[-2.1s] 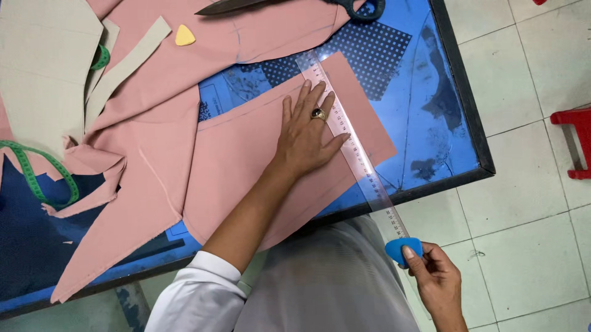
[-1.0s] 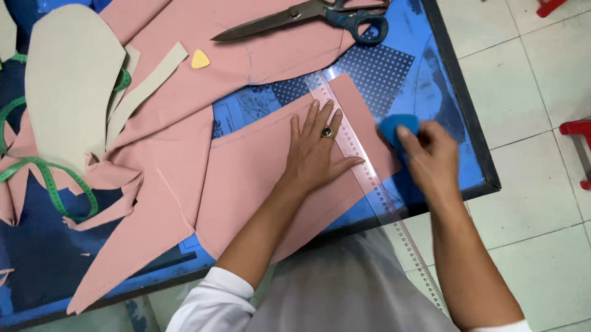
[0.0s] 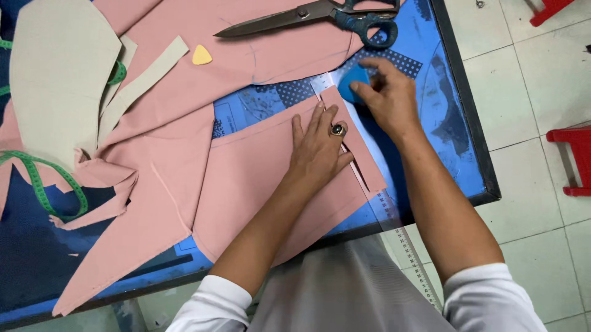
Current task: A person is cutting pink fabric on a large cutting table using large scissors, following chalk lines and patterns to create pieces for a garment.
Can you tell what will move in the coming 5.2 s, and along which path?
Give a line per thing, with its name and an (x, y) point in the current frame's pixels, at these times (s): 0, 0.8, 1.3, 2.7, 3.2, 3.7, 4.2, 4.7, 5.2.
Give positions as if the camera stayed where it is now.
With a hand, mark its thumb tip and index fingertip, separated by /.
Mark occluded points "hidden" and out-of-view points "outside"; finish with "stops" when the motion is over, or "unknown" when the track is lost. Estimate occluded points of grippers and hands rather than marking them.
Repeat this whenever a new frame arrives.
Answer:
blue tailor's chalk: (353, 83) (418, 188) (436, 211) (263, 148) stops
yellow tailor's chalk: (201, 55) (201, 55) (201, 55) (297, 59) (398, 95) (408, 147) (391, 126) (375, 105) (358, 83)
left hand: (348, 154)/(339, 134) (347, 153)/(340, 126) (360, 157)/(339, 118) (347, 150)/(329, 113) (363, 154)/(342, 116) (363, 155)/(343, 119) (363, 155)/(343, 118) (360, 155)/(354, 118) (352, 156)/(345, 129)
right hand: (356, 85)/(361, 64) (415, 201)/(415, 180) (436, 215)/(438, 220) (299, 72)/(292, 39) (393, 99)/(403, 84) (418, 140)/(418, 150) (387, 154)/(393, 157) (365, 164)/(365, 158) (354, 87)/(361, 74)

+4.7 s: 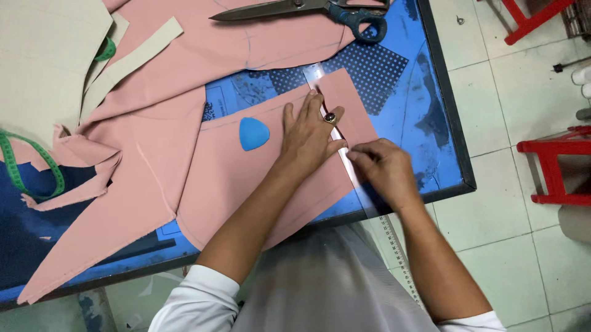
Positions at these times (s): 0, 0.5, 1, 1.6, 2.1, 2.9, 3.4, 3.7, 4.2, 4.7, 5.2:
blue tailor's chalk: (253, 134) (253, 134) (253, 134) (253, 134) (253, 134) (253, 134) (253, 134) (253, 134) (250, 133) (286, 149) (323, 146)
yellow tailor's chalk: (363, 94) (348, 73) (332, 72) (374, 172) (391, 228) (319, 74) (215, 42) stops
clear plastic ruler: (367, 194) (369, 194) (368, 193) (368, 193) (370, 196) (304, 81) (270, 71) (285, 71) stops
pointed pink fabric offcut: (125, 186) (125, 186) (125, 186) (125, 186) (125, 186) (125, 186) (125, 186) (125, 186) (116, 191) (65, 199) (71, 207)
left hand: (347, 143)/(343, 106) (340, 144)/(334, 117) (340, 143)/(333, 115) (336, 142)/(331, 115) (347, 146)/(339, 88) (290, 176)/(262, 139) (236, 162)/(211, 150) (238, 167)/(222, 160) (179, 175)/(163, 167) (182, 160)/(150, 157) (255, 192)/(224, 158)
right hand: (352, 152)/(352, 145) (343, 77)/(351, 65) (338, 72)/(337, 61) (378, 172)/(376, 164) (399, 227)/(399, 229) (318, 74)/(320, 67) (215, 40)/(213, 31) (246, 66)/(254, 63) (246, 144)/(248, 119) (267, 158)/(272, 150) (312, 148)/(314, 148)

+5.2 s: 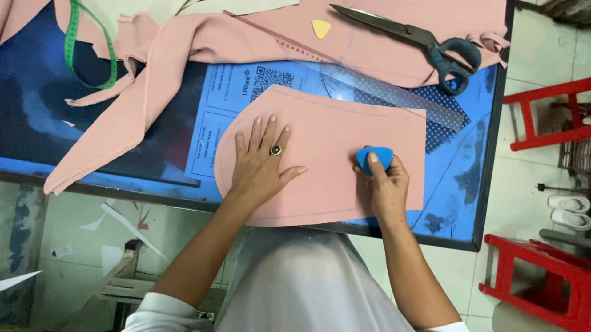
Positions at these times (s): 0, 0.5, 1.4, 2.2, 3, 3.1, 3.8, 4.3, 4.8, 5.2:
blue tailor's chalk: (374, 159) (384, 154) (423, 170) (333, 153) (369, 162) (388, 161) (393, 155) (395, 162) stops
pink fabric sleeve piece: (319, 159) (319, 159) (319, 159) (293, 159) (293, 164) (294, 167) (302, 165) (325, 164) (289, 141) (283, 144)
pointed pink fabric offcut: (143, 101) (143, 101) (143, 101) (143, 101) (143, 101) (143, 101) (143, 101) (143, 101) (118, 105) (130, 98)
left hand: (303, 171)/(287, 129) (360, 188)/(357, 139) (379, 187)/(374, 141) (314, 171)/(311, 133) (320, 179)/(314, 144) (306, 171)/(301, 142) (252, 155)/(241, 156) (334, 176)/(330, 168) (210, 100)/(211, 81) (247, 81)/(246, 72)
right hand: (371, 155)/(372, 156) (379, 155)/(384, 150) (420, 170)/(429, 173) (326, 158)/(333, 153) (362, 174)/(365, 170) (381, 166)/(388, 162) (384, 160)/(394, 154) (348, 157)/(344, 168) (302, 141)/(321, 147) (384, 165)/(416, 161)

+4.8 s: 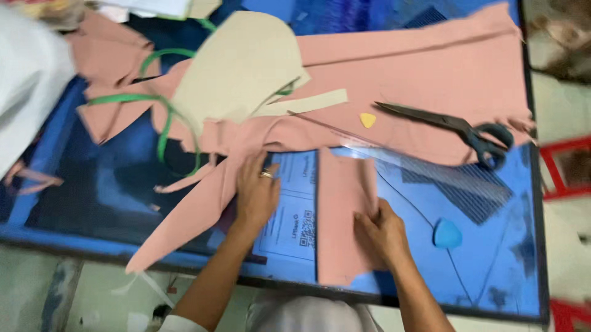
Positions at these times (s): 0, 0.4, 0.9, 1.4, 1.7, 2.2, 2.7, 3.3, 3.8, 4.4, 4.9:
blue tailor's chalk: (447, 234) (447, 230) (371, 114) (369, 115) (335, 139) (334, 145) (348, 160) (360, 171) (347, 172) (306, 130) (282, 107)
stack of paper pattern pieces: (242, 69) (242, 69) (242, 69) (240, 62) (241, 64) (260, 65) (322, 25) outside stops
green measuring tape: (164, 103) (164, 103) (164, 103) (164, 103) (164, 103) (164, 103) (164, 103) (164, 103) (156, 108) (241, 72) (52, 53)
pointed pink fabric offcut: (211, 194) (218, 186) (225, 181) (249, 194) stops
left hand: (278, 182)/(279, 166) (310, 164)/(310, 157) (314, 146)/(308, 134) (256, 122)/(250, 97) (250, 114)/(250, 94) (239, 56)/(241, 61) (243, 45)/(235, 31) (318, 11)/(299, 18) (167, 147)/(148, 145) (272, 99)/(276, 96) (29, 63)/(38, 58)
right hand: (360, 216)/(379, 221) (438, 235)/(467, 230) (366, 117)/(374, 109) (359, 121)/(373, 111) (334, 136)/(338, 132) (330, 144)/(332, 137) (346, 160)/(347, 151) (358, 170)/(359, 162) (341, 171)/(344, 165) (301, 130)/(307, 120) (274, 103)/(279, 99)

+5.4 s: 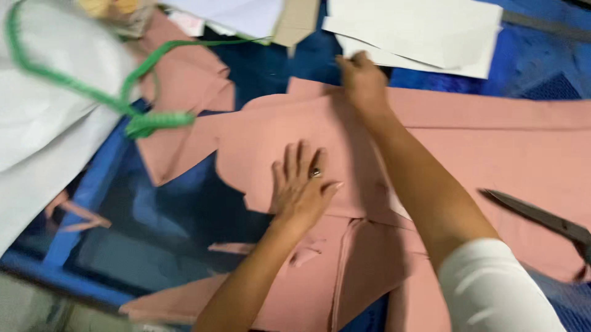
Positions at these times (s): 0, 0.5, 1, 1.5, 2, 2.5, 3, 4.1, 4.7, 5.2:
blue tailor's chalk: (352, 125) (333, 76) stops
clear plastic ruler: (403, 205) (403, 205) (403, 205) (523, 283) (358, 243) (171, 217) (185, 237) stops
large tailor's scissors: (563, 225) (563, 225) (563, 225) (563, 225) (563, 225) (563, 225) (588, 239) outside outside (529, 309)
pink fabric sleeve piece: (416, 304) (416, 304) (416, 304) (416, 304) (416, 304) (416, 304) (416, 304) (506, 305) (508, 152) (508, 152)
long pink fabric panel: (448, 157) (448, 157) (448, 157) (448, 157) (448, 157) (448, 157) (448, 157) (448, 157) (451, 172) (419, 212)
left hand: (339, 184)/(323, 150) (343, 188)/(329, 156) (347, 197)/(334, 167) (408, 319)/(406, 311) (369, 288)/(346, 269) (157, 216)/(144, 227) (436, 278)/(427, 246) outside/(497, 313) (436, 194)/(406, 158) (358, 241)/(333, 200)
right hand: (343, 61)/(348, 74) (348, 101)/(356, 79) (567, 259)/outside (510, 281)/(529, 267) (407, 316)/(393, 294) (579, 262)/(577, 255) (581, 254)/outside outside outside (524, 328)/(542, 307)

